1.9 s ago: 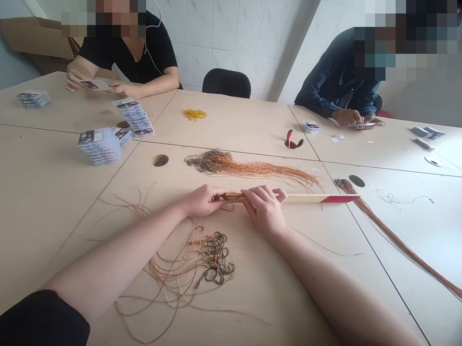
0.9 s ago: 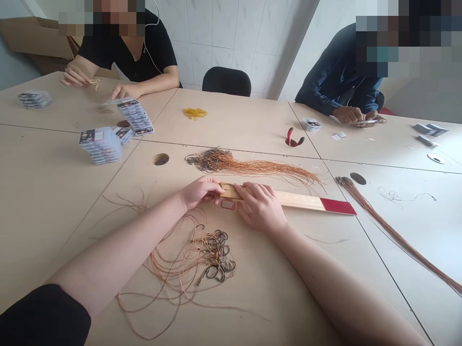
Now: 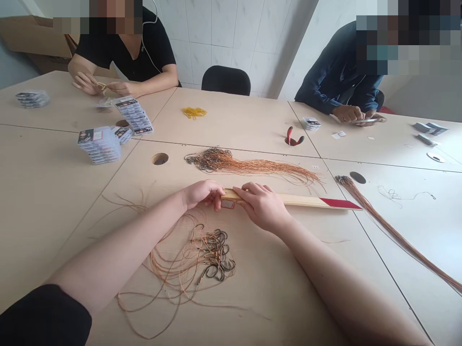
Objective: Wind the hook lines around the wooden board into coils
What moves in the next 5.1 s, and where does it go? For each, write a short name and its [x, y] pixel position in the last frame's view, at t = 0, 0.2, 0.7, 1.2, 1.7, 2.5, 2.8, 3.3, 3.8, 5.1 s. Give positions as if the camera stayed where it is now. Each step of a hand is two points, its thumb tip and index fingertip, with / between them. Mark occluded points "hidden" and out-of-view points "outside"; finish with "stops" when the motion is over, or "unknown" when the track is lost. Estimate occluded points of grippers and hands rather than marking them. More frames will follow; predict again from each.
left hand: [224, 193]/[224, 201] [225, 196]/[223, 208] [222, 182]/[226, 192] [226, 186]/[220, 196] [226, 197]/[225, 200] [225, 197]/[225, 199] stops

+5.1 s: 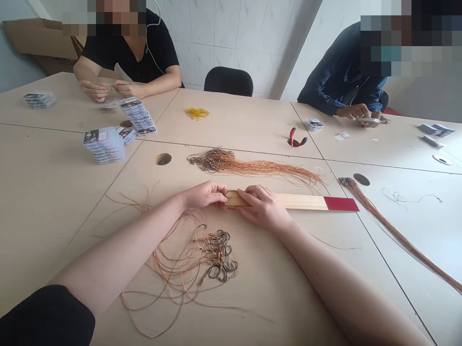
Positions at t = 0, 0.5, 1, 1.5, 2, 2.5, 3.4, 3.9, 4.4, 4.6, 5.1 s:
wooden board with red tip: [291, 201] [291, 202] [291, 201] [291, 201] [293, 198] [290, 196] [292, 201] [299, 209] [294, 205] [292, 202] [291, 200]
fishing hook with orange line: [233, 197] [234, 197] [233, 197] [233, 198] [235, 198] [232, 207] [233, 195] [234, 199] stops
left hand: [229, 201]/[229, 203] [227, 202]/[229, 203] [228, 201]/[231, 203] [229, 202]/[230, 203] [226, 203]/[228, 202] [220, 214]/[221, 214] [226, 196]/[220, 195] [228, 198]/[220, 198] [230, 201]/[226, 202] [230, 201]/[231, 203] [230, 202]/[229, 205]
right hand: [240, 207]/[238, 192] [241, 207]/[239, 191] [242, 207]/[239, 192] [241, 207]/[238, 192] [243, 205]/[240, 193] [243, 213]/[237, 207] [242, 205]/[237, 191] [246, 205]/[239, 203] [242, 209]/[238, 193] stops

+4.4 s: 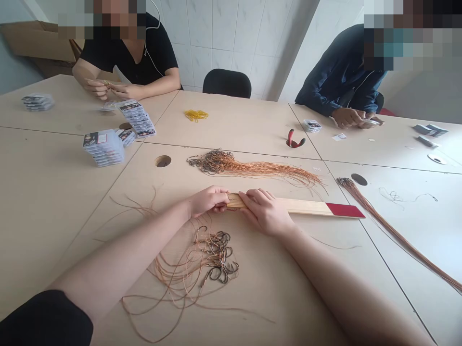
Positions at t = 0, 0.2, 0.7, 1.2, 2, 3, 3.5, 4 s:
wooden board with red tip: [295, 206] [292, 203] [291, 201] [291, 202] [290, 200] [315, 186] [293, 205] [295, 206]
fishing hook with orange line: [235, 200] [235, 200] [236, 200] [236, 201] [236, 203] [307, 178] [237, 202] [237, 203]
left hand: [231, 202]/[227, 203] [231, 203]/[232, 205] [231, 203]/[229, 206] [231, 203]/[229, 207] [231, 207]/[229, 209] [224, 213]/[225, 211] [231, 208]/[243, 202] [234, 209]/[242, 205]
right hand: [243, 210]/[239, 194] [244, 210]/[239, 194] [245, 211]/[239, 194] [245, 212]/[240, 195] [242, 213]/[238, 198] [301, 199]/[309, 171] [241, 212]/[238, 199] [240, 213]/[239, 200]

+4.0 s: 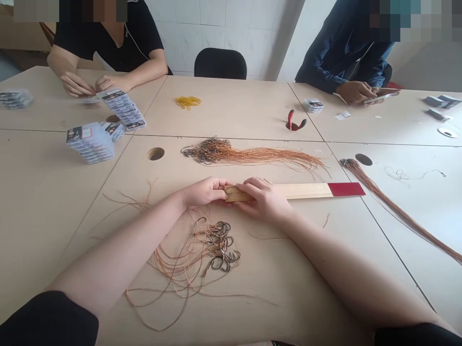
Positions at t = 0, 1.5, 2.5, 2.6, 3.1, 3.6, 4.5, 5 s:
fishing hook with orange line: [234, 192] [236, 193] [235, 187] [235, 187] [234, 185] [234, 185] [236, 177] [236, 174]
left hand: [231, 199]/[239, 194] [231, 198]/[240, 190] [232, 197]/[238, 185] [231, 196]/[238, 183] [223, 187]/[228, 185] [226, 190]/[228, 191] [227, 187]/[232, 181] [226, 188]/[232, 178]
right hand: [238, 203]/[236, 189] [238, 202]/[237, 189] [242, 196]/[235, 187] [242, 196]/[236, 185] stops

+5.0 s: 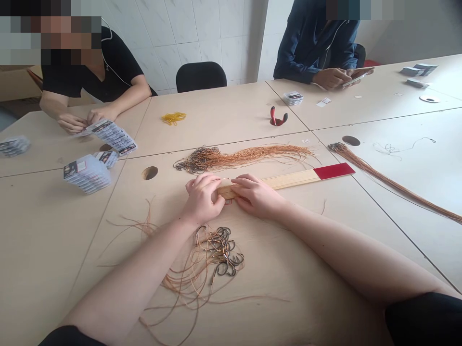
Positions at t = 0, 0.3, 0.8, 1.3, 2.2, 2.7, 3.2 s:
fishing hook with orange line: [227, 180] [227, 174] [244, 161] [245, 162] hidden hidden hidden
left hand: [220, 195]/[224, 184] [218, 193]/[221, 173] [204, 183]/[204, 166] [203, 183]/[203, 172] [224, 197]/[230, 193] stops
right hand: [239, 197]/[232, 195] [238, 196]/[232, 193] [278, 155]/[273, 155] [284, 156]/[284, 157] [229, 230]/[229, 230] [231, 234]/[234, 239] [235, 231]/[237, 237]

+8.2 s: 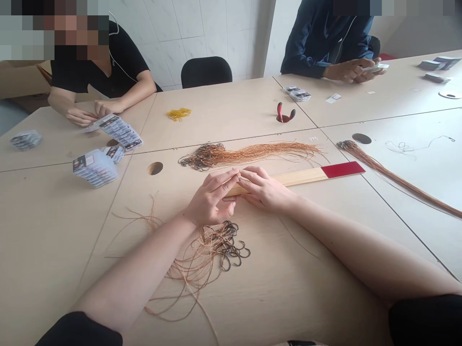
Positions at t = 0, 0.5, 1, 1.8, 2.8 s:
fishing hook with orange line: [240, 179] [240, 179] [240, 178] [241, 186] [235, 187]
left hand: [232, 202]/[242, 178] [233, 203]/[242, 178] [230, 199]/[238, 175] [231, 193]/[243, 180] [228, 193]/[233, 186]
right hand: [244, 196]/[231, 181] [245, 197]/[231, 182] [246, 195]/[232, 180] [247, 195]/[237, 198] [246, 196]/[232, 191]

